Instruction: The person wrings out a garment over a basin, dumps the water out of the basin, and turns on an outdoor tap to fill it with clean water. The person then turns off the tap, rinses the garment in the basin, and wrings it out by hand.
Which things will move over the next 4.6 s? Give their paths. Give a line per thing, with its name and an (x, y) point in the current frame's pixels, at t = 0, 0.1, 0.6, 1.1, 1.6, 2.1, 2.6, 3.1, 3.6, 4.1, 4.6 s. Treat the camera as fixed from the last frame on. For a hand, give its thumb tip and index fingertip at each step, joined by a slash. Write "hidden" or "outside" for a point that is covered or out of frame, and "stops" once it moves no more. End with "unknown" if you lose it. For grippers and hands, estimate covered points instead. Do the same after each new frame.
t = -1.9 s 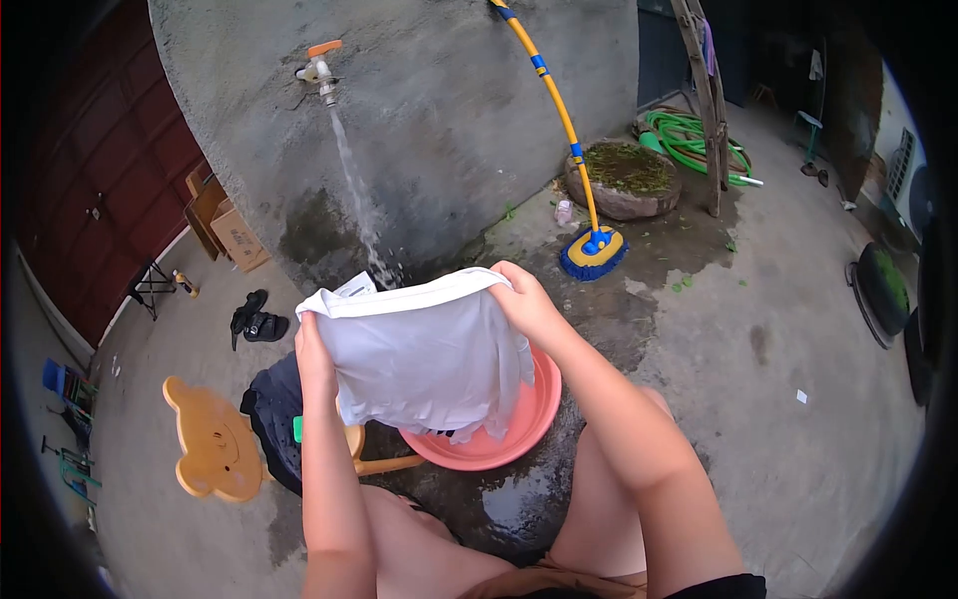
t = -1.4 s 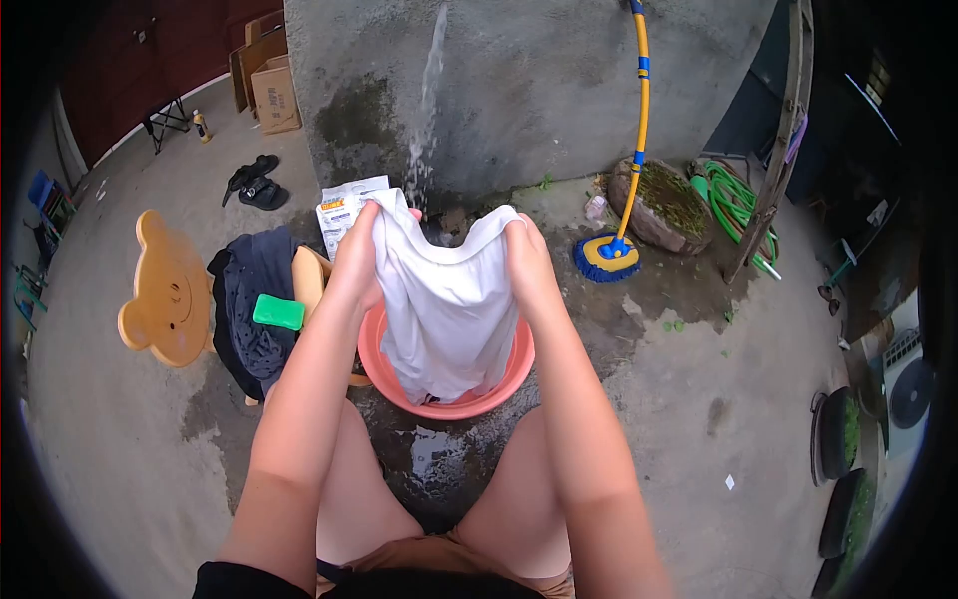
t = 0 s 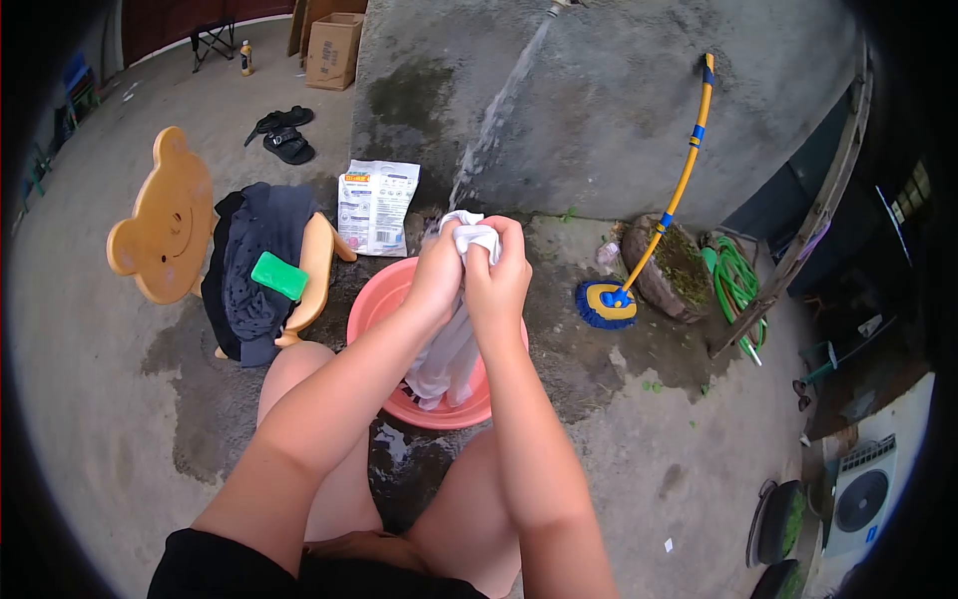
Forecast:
left hand: (456, 220)/(486, 235) (465, 230)/(489, 240) (464, 228)/(480, 249) (443, 217)/(471, 236) (465, 231)/(478, 255) (456, 227)/(475, 242) (450, 226)/(471, 239) stops
right hand: (482, 239)/(489, 226) (498, 237)/(504, 222) (498, 236)/(513, 217) (471, 244)/(483, 223) (500, 235)/(504, 222) (490, 238)/(504, 217) (485, 238)/(501, 217) (484, 238)/(498, 220) stops

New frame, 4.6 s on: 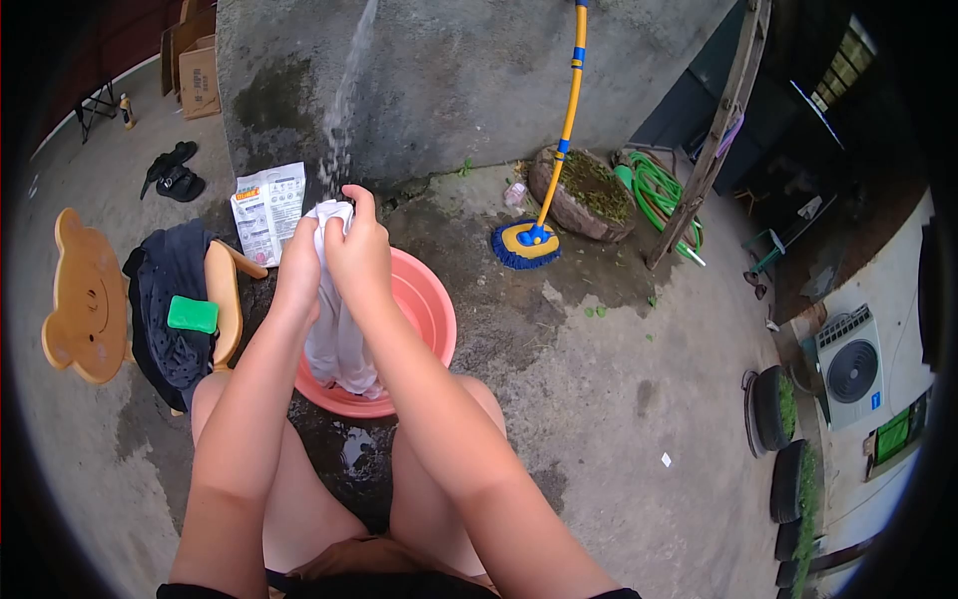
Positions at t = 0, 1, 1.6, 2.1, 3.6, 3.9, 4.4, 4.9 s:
right hand: (335, 220)/(352, 189) (323, 226)/(342, 193) (328, 227)/(348, 192) (326, 227)/(345, 192) (313, 234)/(333, 195) (330, 225)/(349, 191) stops

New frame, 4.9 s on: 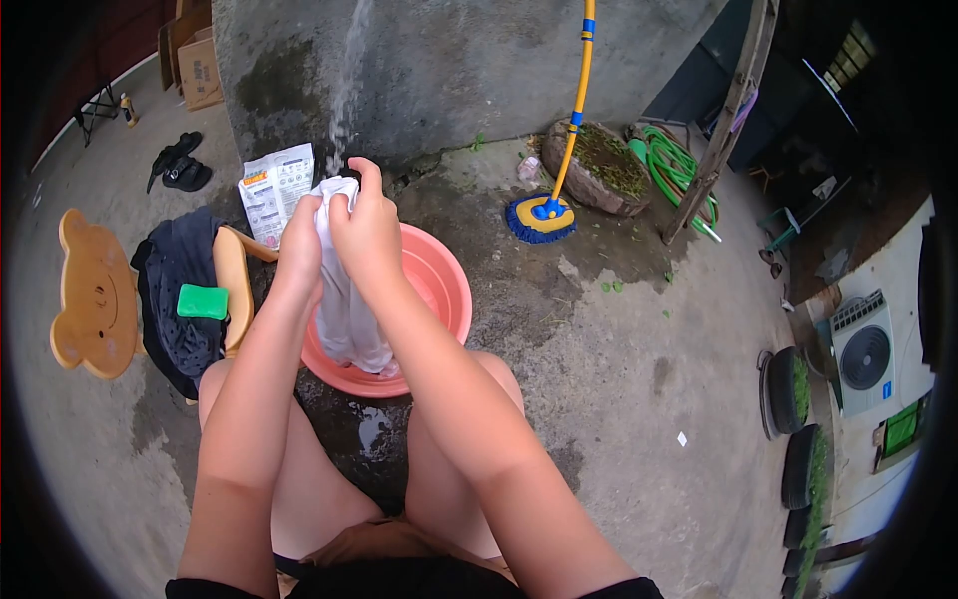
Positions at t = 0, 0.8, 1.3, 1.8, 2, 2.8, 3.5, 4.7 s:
white garment: (341, 291) (331, 303) (336, 291) (336, 292) (328, 304) (338, 289) (333, 292) (327, 307)
left hand: (312, 197)/(339, 193) (295, 190)/(323, 182) (305, 193)/(329, 184) (306, 194)/(333, 188) (299, 192)/(326, 183) (310, 197)/(336, 193) (302, 194)/(330, 188) (296, 192)/(320, 185)
right hand: (339, 198)/(359, 163) (320, 212)/(333, 175) (330, 203)/(345, 168) (330, 201)/(349, 166) (319, 214)/(332, 176) (336, 198)/(355, 162) (325, 200)/(347, 163) (308, 219)/(328, 175)

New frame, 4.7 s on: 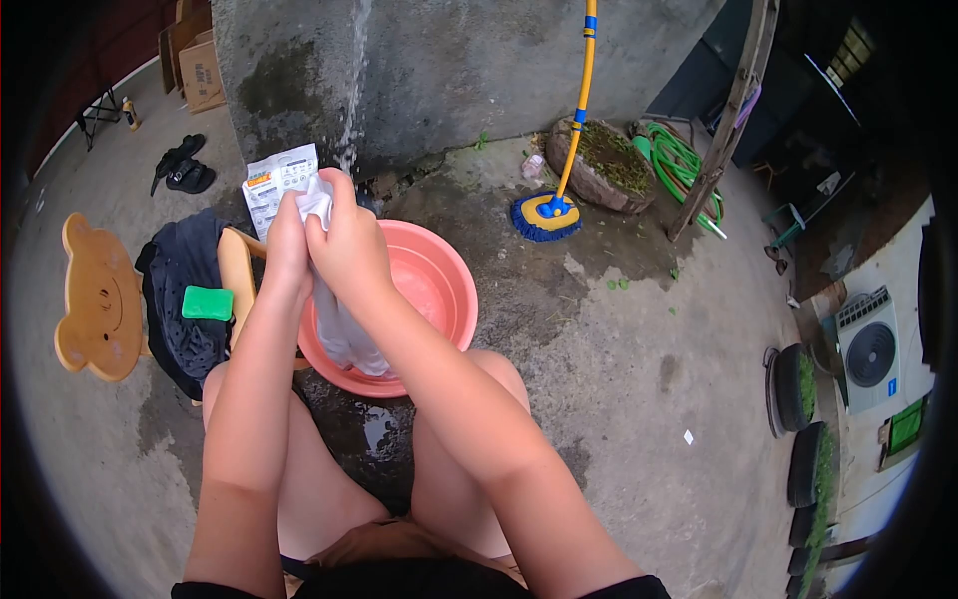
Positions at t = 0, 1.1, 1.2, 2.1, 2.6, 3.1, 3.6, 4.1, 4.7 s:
white garment: (332, 307) (353, 276) (351, 264) (216, 256) (212, 185) (208, 162) (327, 272) (432, 360) (431, 385)
pink plastic basin: (388, 308) (388, 308) (388, 308) (388, 308) (388, 308) (388, 308) (388, 308) (388, 308) (382, 333)
left hand: (299, 192)/(324, 185) (317, 186)/(342, 186) (304, 179)/(328, 179) (344, 216)/(338, 203) (348, 198)/(350, 193) (335, 189)/(330, 183) (344, 224)/(343, 212) (401, 383)/(379, 367) (406, 437)/(381, 421)
right hand: (311, 220)/(331, 175) (377, 172)/(391, 151) (408, 162)/(415, 146) (383, 43)/(397, 26) outside outside (464, 264)/(468, 250) (487, 313)/(487, 291) (491, 348)/(488, 327)

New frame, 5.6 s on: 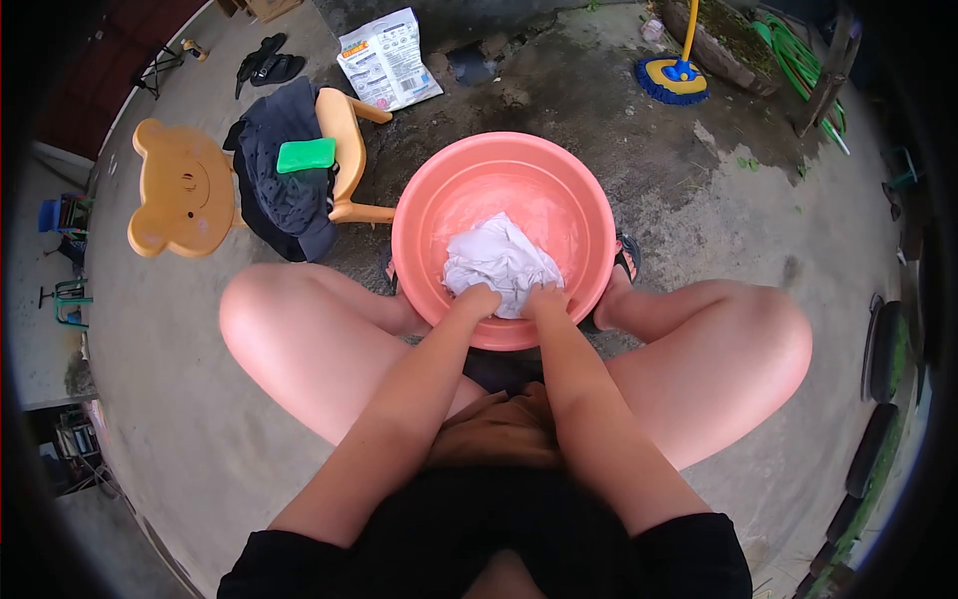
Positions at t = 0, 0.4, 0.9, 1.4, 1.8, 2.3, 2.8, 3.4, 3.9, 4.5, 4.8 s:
white garment: (501, 262) (487, 256) (481, 253) (500, 235) (498, 240) (523, 244) (518, 261) (531, 244) (543, 235) (503, 244) (502, 239)
left hand: (497, 295)/(488, 301) (507, 271)/(501, 272) (492, 241)/(493, 242) (486, 263)/(486, 267) (481, 261)/(483, 265) (487, 229)/(510, 246) (478, 212)/(511, 217) (462, 209)/(497, 218) (489, 226)/(516, 229) (464, 230)/(472, 213) (479, 236)/(482, 212)
right hand: (531, 305)/(543, 285) (508, 302)/(515, 295) (539, 217)/(538, 214) (515, 289)/(536, 260) (539, 260)/(540, 263) (555, 216)/(563, 223) (553, 241)/(563, 219) (550, 216)/(545, 209) (578, 221)/(545, 207) (549, 238)/(534, 240) (527, 251)/(530, 262)

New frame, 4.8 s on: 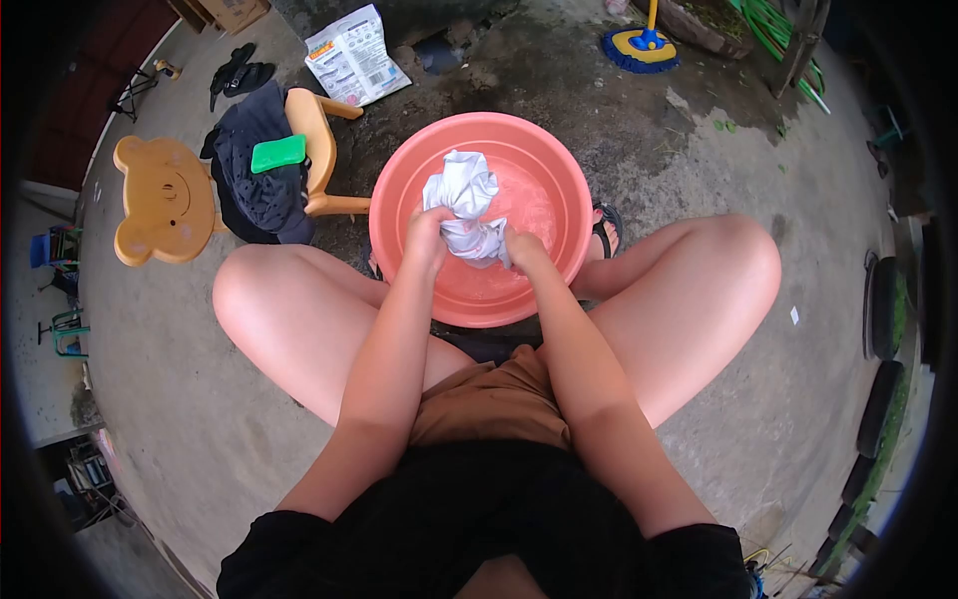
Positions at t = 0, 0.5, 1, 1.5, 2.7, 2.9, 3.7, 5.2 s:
white garment: (469, 210) (493, 219) (505, 225) (509, 233) (468, 213) (495, 237) (501, 202) (480, 236)
left hand: (449, 212)/(450, 188) (480, 235)/(492, 211) (517, 266)/(526, 231) (519, 262)/(515, 241) (426, 180)/(435, 190) (456, 226)/(456, 230) (481, 258)/(476, 258) (446, 207)/(453, 212)
right hand: (502, 225)/(507, 237) (492, 196)/(489, 180) (497, 186)/(497, 180) (515, 178)/(503, 198) (498, 208)/(505, 215) (511, 193)/(514, 210) (551, 172)/(539, 169) (514, 197)/(505, 212)

